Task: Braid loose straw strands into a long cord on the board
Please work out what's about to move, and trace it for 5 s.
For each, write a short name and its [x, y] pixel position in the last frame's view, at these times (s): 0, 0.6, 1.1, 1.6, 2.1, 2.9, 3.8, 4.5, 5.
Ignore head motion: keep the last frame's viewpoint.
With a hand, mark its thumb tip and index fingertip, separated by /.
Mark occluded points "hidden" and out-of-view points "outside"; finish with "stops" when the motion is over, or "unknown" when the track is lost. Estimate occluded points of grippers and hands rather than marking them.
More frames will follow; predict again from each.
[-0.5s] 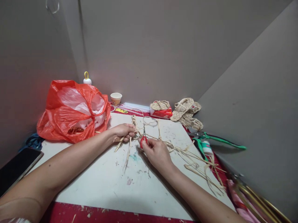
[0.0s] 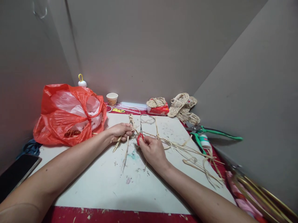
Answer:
red-handled scissors: [141, 136] [172, 133] [175, 138] stops
left hand: [134, 132]/[133, 130] [134, 131]/[132, 131] [135, 131]/[132, 131] [135, 130]/[133, 132] [136, 130]/[135, 133] [136, 130]/[134, 132] [133, 125]/[132, 124] [136, 126]/[133, 125] [131, 129]/[132, 131]
right hand: [139, 137]/[146, 149] [171, 136]/[178, 140] [139, 131]/[138, 132] [137, 128]/[138, 126] [134, 131]/[138, 134] [138, 125]/[137, 123] [138, 128]/[134, 132] [134, 127]/[137, 130] [134, 130]/[137, 132]

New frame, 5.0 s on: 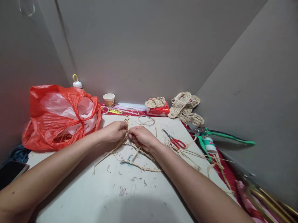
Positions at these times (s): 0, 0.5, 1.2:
left hand: [126, 133]/[127, 135] [126, 134]/[128, 137] [129, 138]/[133, 138]
right hand: [129, 134]/[132, 136] [128, 132]/[133, 133] [125, 125]/[121, 128]

